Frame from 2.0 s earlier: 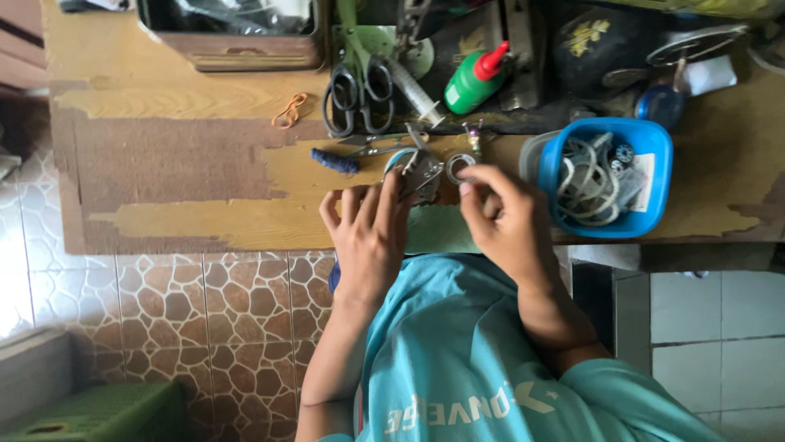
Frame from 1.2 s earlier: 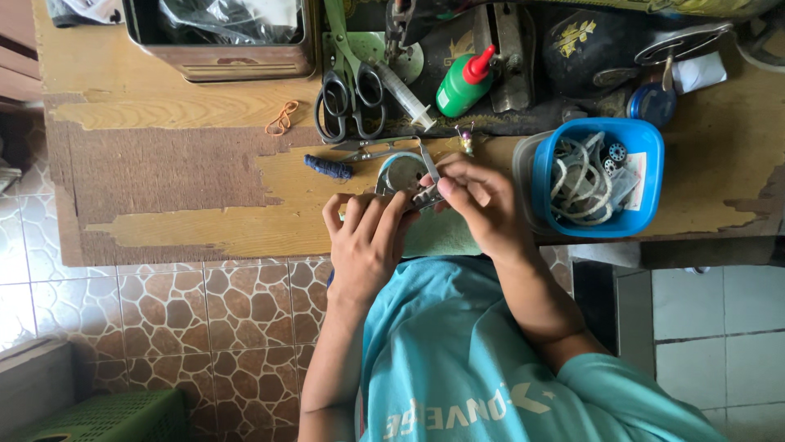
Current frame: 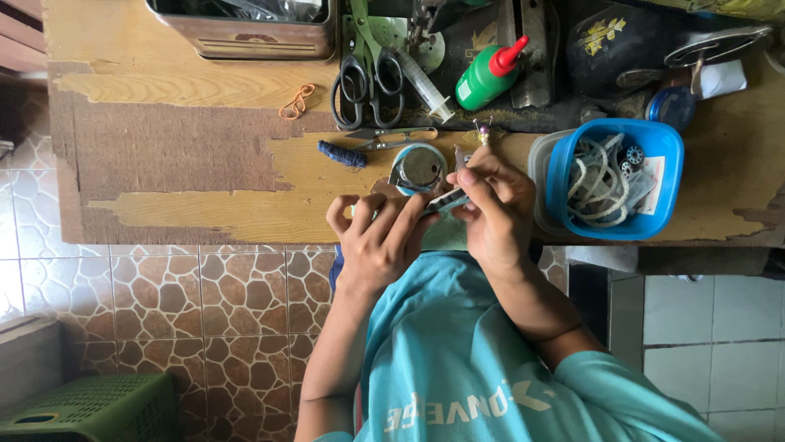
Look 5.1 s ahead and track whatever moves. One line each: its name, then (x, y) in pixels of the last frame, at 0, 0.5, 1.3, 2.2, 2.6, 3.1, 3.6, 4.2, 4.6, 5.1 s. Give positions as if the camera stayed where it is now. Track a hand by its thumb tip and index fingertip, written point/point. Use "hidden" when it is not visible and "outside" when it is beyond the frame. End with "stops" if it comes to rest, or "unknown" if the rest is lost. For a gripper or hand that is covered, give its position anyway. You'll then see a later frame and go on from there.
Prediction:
silver nail clipper with fold-out file: (449, 200) (494, 203) (518, 221) (485, 211) (462, 219) (456, 218) (473, 221) (474, 215) (461, 202) (440, 202)
left hand: (432, 213)/(419, 194) (479, 222)/(470, 194) (504, 230)/(494, 199) (471, 218)/(453, 193) (467, 232)/(456, 211) (445, 229)/(443, 214) (461, 235)/(463, 211) (459, 224)/(459, 198) (455, 224)/(439, 204) (407, 206)/(404, 196)
right hand: (466, 173)/(464, 183) (513, 187)/(501, 199) (557, 213)/(534, 209) (533, 209)/(523, 189) (522, 211)/(503, 206) (501, 208)/(492, 206) (504, 204)/(499, 200) (503, 207)/(495, 199) (457, 212)/(452, 192) (438, 217)/(427, 204)

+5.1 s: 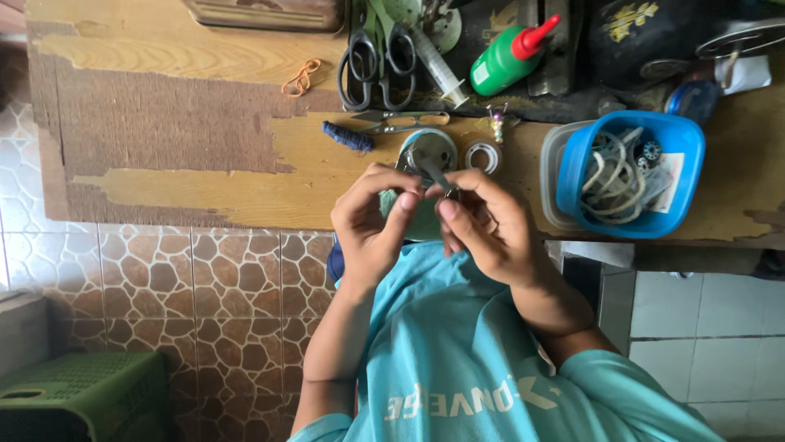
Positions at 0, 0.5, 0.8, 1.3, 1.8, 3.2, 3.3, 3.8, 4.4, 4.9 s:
silver nail clipper with fold-out file: (450, 193) (449, 214) (454, 216) (440, 220) (441, 220) (455, 223) (458, 222) (459, 223) (466, 221) (468, 222)
left hand: (414, 195)/(413, 185) (421, 201)/(419, 193) (415, 197)/(418, 195) (427, 199)/(426, 199) (430, 200)/(427, 202) (436, 197)/(431, 199) (439, 199)/(436, 199) (438, 204)/(439, 208) (448, 205)/(442, 209) (450, 206)/(442, 206)
right hand: (447, 208)/(436, 194) (462, 209)/(436, 206) (454, 228)/(444, 217) (441, 230)/(452, 208) (443, 225)/(452, 212) (459, 230)/(463, 215) (461, 230)/(464, 215) (463, 229)/(468, 214) (471, 228)/(475, 214) (476, 225)/(478, 216)

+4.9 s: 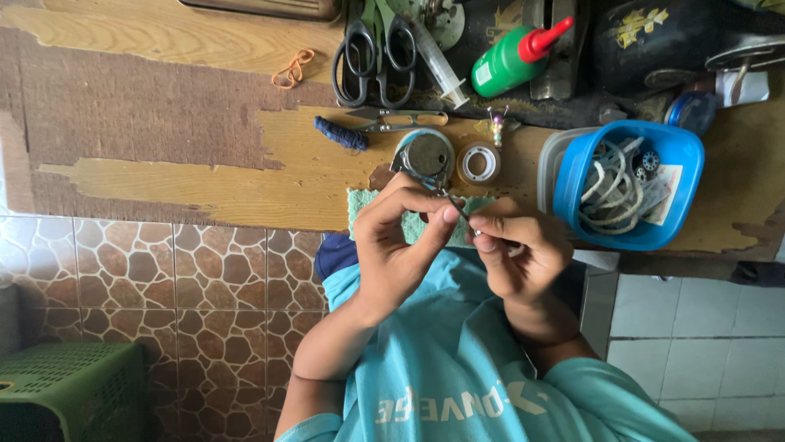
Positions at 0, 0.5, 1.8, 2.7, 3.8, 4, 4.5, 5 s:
left hand: (454, 210)/(446, 210) (457, 213)/(450, 213) (455, 230)/(449, 213) (454, 232)/(454, 211) (450, 229)/(444, 215) (453, 237)/(449, 218) stops
right hand: (480, 231)/(483, 221) (484, 227)/(487, 219) (494, 244)/(497, 229) (486, 240)/(483, 227) (482, 235)/(480, 224) (482, 240)/(478, 227) stops

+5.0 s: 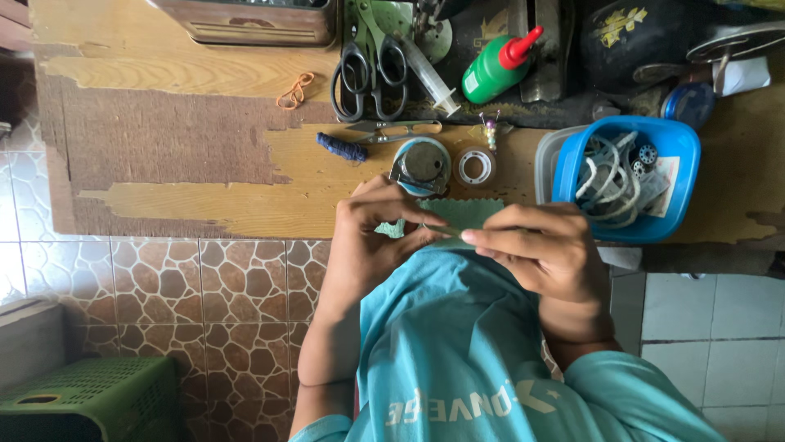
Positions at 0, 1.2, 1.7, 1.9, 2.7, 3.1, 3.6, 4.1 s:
silver nail clipper with fold-out file: (459, 235) (453, 234) (459, 225) (458, 219) (456, 213) (459, 216) (457, 210) (455, 210)
left hand: (442, 239)/(441, 219) (443, 238)/(442, 218) (438, 223)/(435, 209) (441, 214)/(434, 207) (440, 210)/(427, 207) (442, 210)/(430, 208) stops
right hand: (472, 244)/(464, 232) (473, 245)/(465, 233) (473, 235)/(468, 224) (471, 229)/(468, 215) (464, 227)/(466, 211) (466, 227)/(470, 210) (468, 220)/(469, 208) (468, 219)/(469, 209)

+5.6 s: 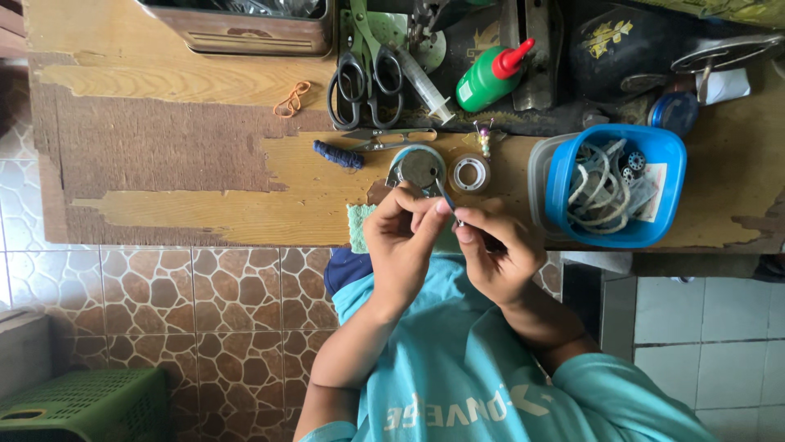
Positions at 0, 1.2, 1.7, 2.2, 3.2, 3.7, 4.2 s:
left hand: (445, 205)/(438, 213) (460, 210)/(452, 210) (448, 203)/(438, 208) (443, 207)/(433, 212) (444, 211)/(436, 217) (451, 214)/(444, 216) (461, 218)/(453, 221)
right hand: (461, 222)/(464, 209) (471, 221)/(477, 206) (465, 224)/(469, 211) (466, 225)/(467, 214) (470, 222)/(475, 209) (465, 234)/(469, 221) (472, 234)/(478, 219)

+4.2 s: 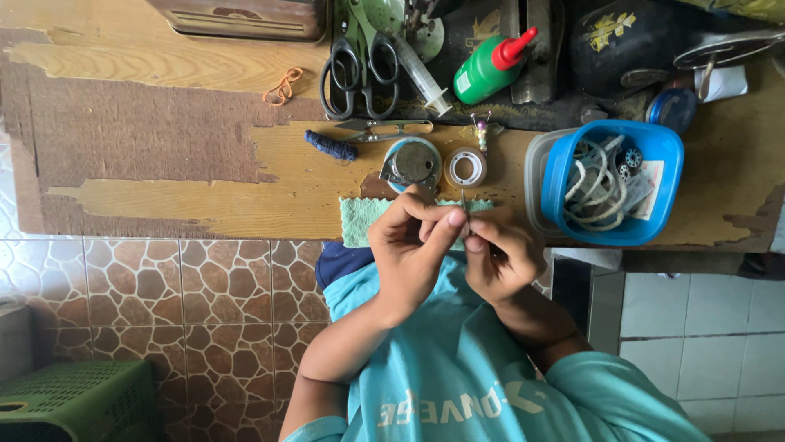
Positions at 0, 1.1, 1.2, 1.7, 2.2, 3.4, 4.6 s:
silver nail clipper with fold-out file: (467, 221) (475, 219) (477, 225) (471, 228) (462, 236) (452, 241) (464, 229)
left hand: (459, 217)/(451, 220) (463, 220)/(451, 214) (461, 222)/(451, 214) (456, 230)/(446, 218) (444, 242)/(442, 221) (440, 244)/(438, 222) (447, 226)/(437, 212)
right hand: (470, 233)/(476, 218) (480, 234)/(486, 221) (482, 233)/(488, 223) (476, 239)/(480, 227) (474, 251)/(471, 237) (467, 256)/(464, 243) (468, 240)/(474, 229)

